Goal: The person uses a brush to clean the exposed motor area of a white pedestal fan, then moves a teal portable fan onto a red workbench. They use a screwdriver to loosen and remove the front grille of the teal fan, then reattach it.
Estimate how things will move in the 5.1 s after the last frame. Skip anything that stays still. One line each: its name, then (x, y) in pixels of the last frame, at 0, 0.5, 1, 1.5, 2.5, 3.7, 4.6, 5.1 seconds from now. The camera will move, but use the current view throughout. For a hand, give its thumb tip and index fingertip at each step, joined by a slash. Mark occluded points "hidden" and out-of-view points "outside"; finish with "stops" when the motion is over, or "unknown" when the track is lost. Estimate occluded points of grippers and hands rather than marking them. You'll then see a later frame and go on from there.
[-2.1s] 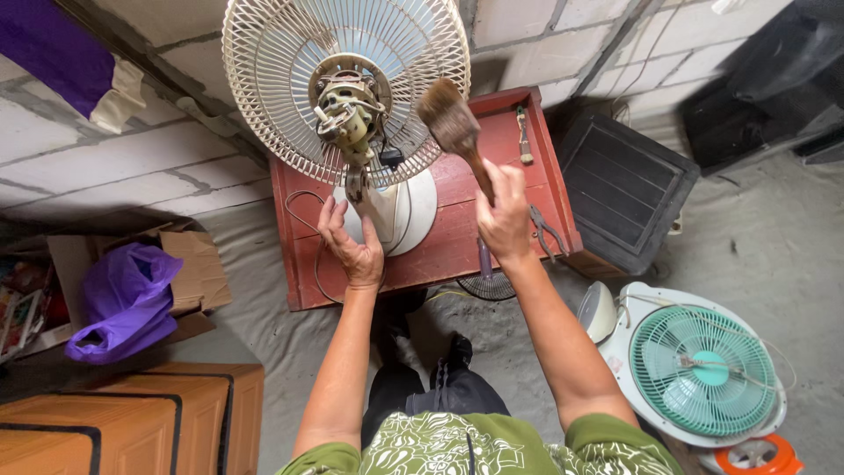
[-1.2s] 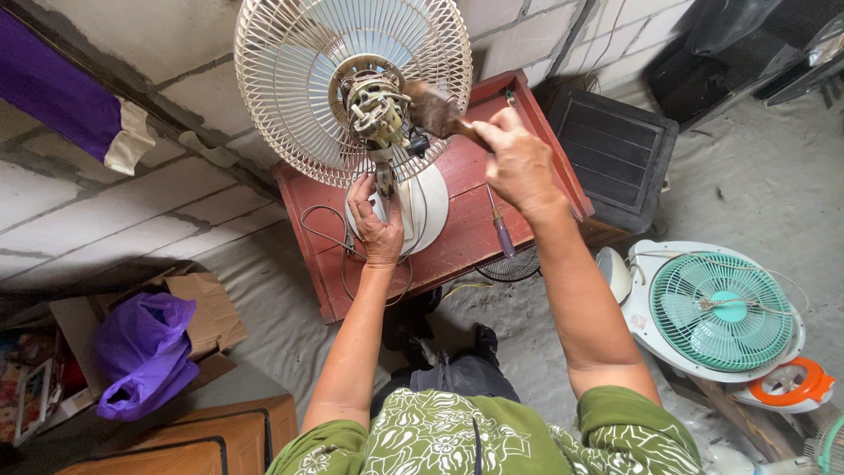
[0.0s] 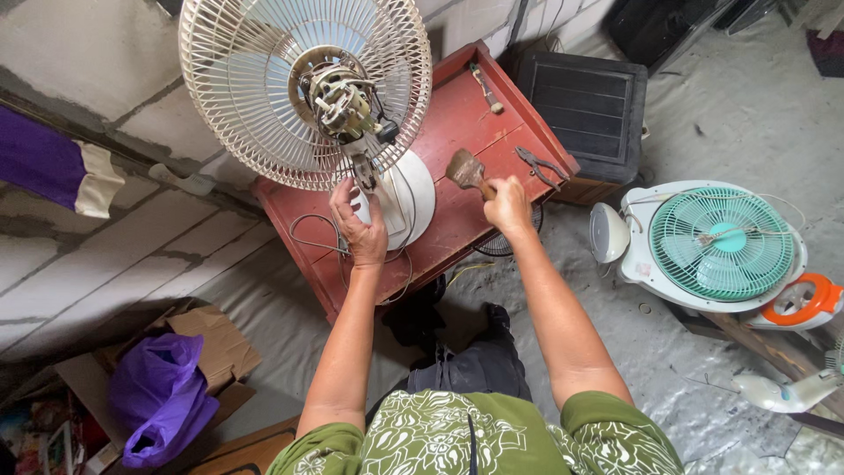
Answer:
wide wooden-handled paintbrush: (472, 175) (466, 185) (453, 191) (452, 220) stops
white pedestal fan with exposed motor: (342, 112) (346, 110) (346, 110) (346, 110) (355, 140) stops
left hand: (375, 196)/(349, 178) (345, 237)/(319, 223) (340, 258)/(312, 249) (331, 255)/(304, 248) (327, 256)/(309, 238) (301, 234)/(299, 219) (326, 258)/(323, 249) (326, 260)/(319, 254)
right hand: (489, 194)/(485, 184) (457, 211)/(467, 188) (435, 214)/(442, 189) (394, 214)/(402, 175) (369, 227)/(391, 206) (364, 230)/(394, 204) (407, 296)/(424, 279) (401, 270)/(395, 270)

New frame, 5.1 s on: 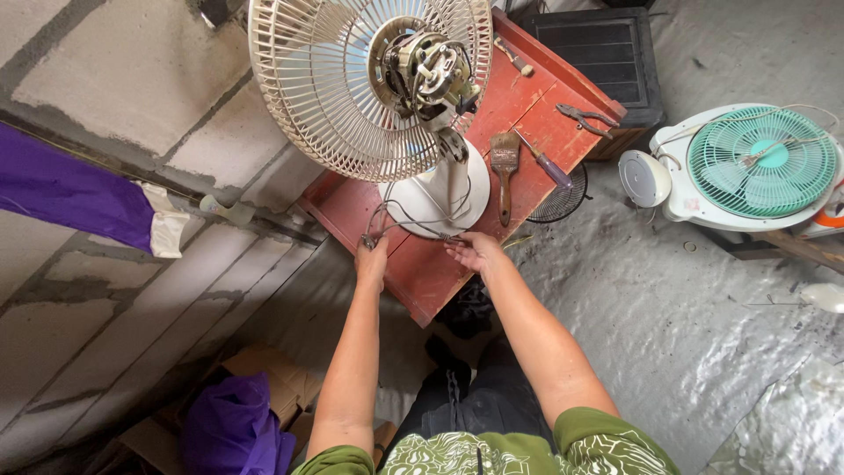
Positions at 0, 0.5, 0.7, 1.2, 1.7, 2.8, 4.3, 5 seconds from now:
white pedestal fan with exposed motor: (417, 87) (417, 87) (417, 87) (417, 87) (405, 92) (410, 97) (783, 84) outside
left hand: (385, 235)/(375, 233) (397, 216)/(397, 216) (396, 214)/(391, 210) (377, 198)/(356, 185) (379, 183)/(347, 169) (378, 184)/(366, 173) (651, 167)/(616, 148) (720, 87)/(672, 78)
right hand: (459, 230)/(452, 232) (445, 233)/(443, 239) (446, 234)/(446, 241) (429, 190)/(455, 157) (423, 170)/(440, 152) (434, 176)/(448, 156) (751, 187)/(777, 171) (818, 87)/(839, 76)

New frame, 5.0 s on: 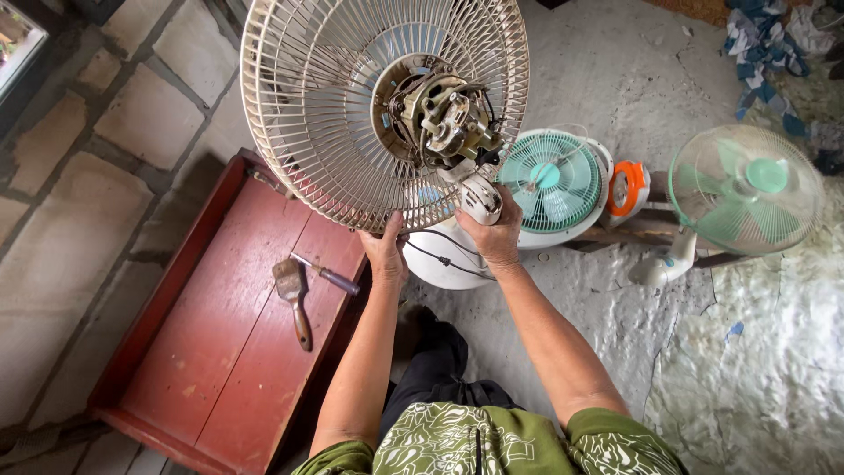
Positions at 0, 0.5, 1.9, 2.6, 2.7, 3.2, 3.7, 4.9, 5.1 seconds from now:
white pedestal fan with exposed motor: (427, 127) (366, 59) (332, 57) (330, 71) (331, 71) (333, 74) (342, 81) (349, 62) (349, 62)
left hand: (398, 216)/(368, 205) (354, 153)/(327, 150) (335, 134)/(314, 137) (335, 141)/(316, 145) (336, 141)/(316, 145) (339, 141)/(319, 146) (345, 143)/(323, 150) (344, 136)/(332, 138) (353, 142)/(344, 138)
right hand: (458, 211)/(472, 192) (407, 134)/(420, 114) (371, 106)/(372, 91) (368, 114)/(368, 103) (368, 116)/(368, 104) (371, 117)/(371, 105) (374, 127)/(379, 112) (406, 147)/(415, 125) (420, 154)/(430, 137)

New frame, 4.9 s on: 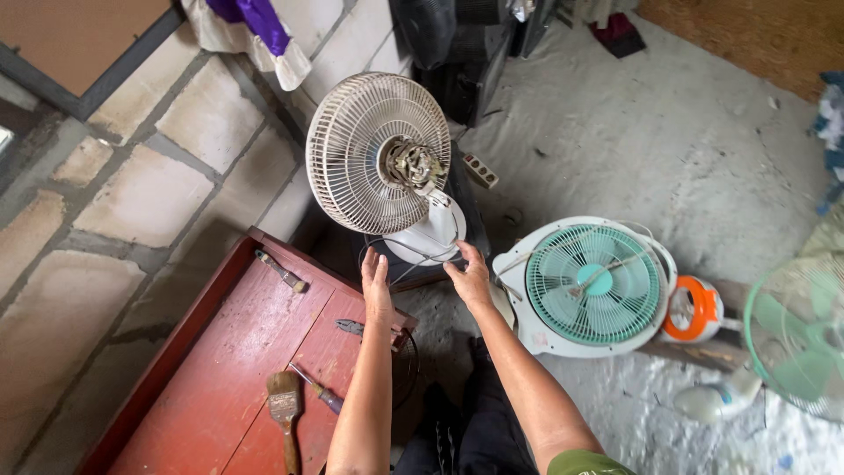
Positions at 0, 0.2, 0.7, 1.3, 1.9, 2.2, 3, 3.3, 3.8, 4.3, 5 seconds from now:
left hand: (382, 255)/(370, 247) (389, 270)/(381, 256) (420, 331)/(419, 306) (476, 435)/(476, 398) (485, 386)/(486, 358) (496, 358)/(494, 334) (570, 295)/(555, 278) (559, 287)/(544, 274) (545, 270)/(522, 259) (529, 263)/(494, 261) (518, 267)/(470, 269)
right hand: (445, 264)/(458, 241) (460, 279)/(472, 259) (507, 347)/(516, 329) (571, 467)/(580, 451) (587, 443)/(597, 431) (605, 415)/(614, 403) (687, 323)/(687, 314) (682, 320)/(679, 314) (653, 290)/(658, 289) (628, 257)/(650, 261) (617, 248)/(646, 252)

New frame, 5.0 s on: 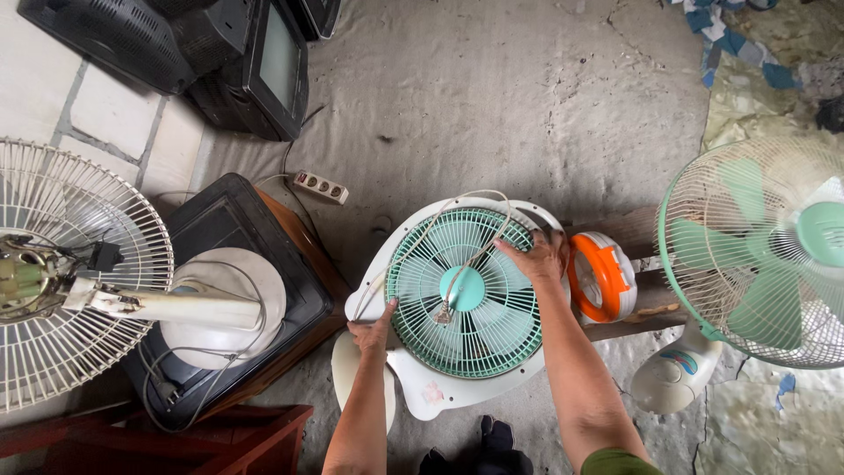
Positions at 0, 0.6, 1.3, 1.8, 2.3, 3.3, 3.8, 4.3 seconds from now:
teal and white portable fan: (460, 297) (460, 297) (447, 308) (451, 310) (453, 310) (457, 320) (454, 355) (437, 445)
left hand: (396, 305)/(346, 324) (399, 280)/(358, 266) (389, 281)/(351, 264) (389, 275)/(356, 266) (380, 270)/(352, 272) (374, 289)/(346, 294) (336, 331)/(306, 334) (278, 455)/(254, 444)
right hand: (495, 243)/(536, 228) (496, 274)/(538, 255) (513, 297)/(560, 291) (518, 296)/(563, 289) (521, 297)/(565, 288) (530, 293)/(573, 276) (556, 305)/(586, 268) (547, 358)/(583, 285)

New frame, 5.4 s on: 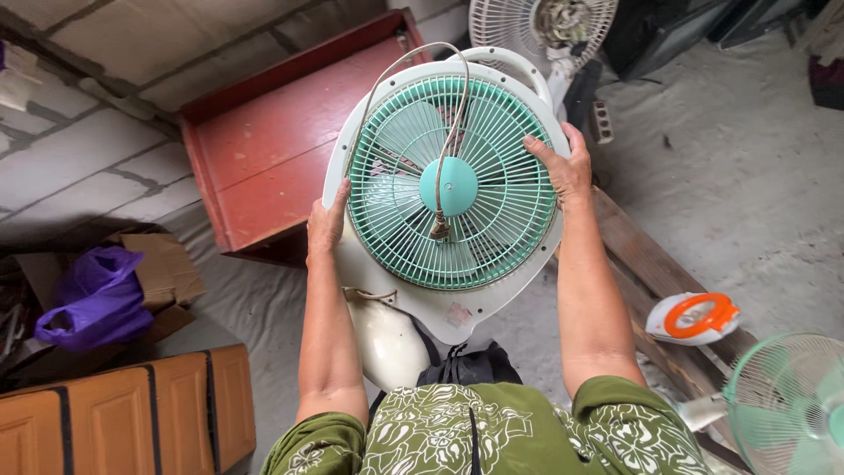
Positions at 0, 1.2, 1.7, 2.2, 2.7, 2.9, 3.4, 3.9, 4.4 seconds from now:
teal and white portable fan: (447, 195) (313, 47) (326, 52) (335, 60) (331, 73) (326, 67) (320, 79) stops
left hand: (347, 182)/(339, 195) (228, 27)/(228, 60) (254, 27)/(251, 58) (265, 36)/(255, 62) (262, 66)/(242, 64) (253, 81)/(233, 70) (249, 118)/(232, 98) (271, 159)/(254, 140) (280, 185)/(263, 167)
right hand: (528, 143)/(558, 125) (386, 3)/(421, 2) (398, 19)/(430, 28) (409, 30)/(437, 43) (400, 54)/(433, 53) (394, 76)/(433, 62) (379, 146)/(404, 133) (402, 178)/(412, 170) (415, 193)/(423, 185)

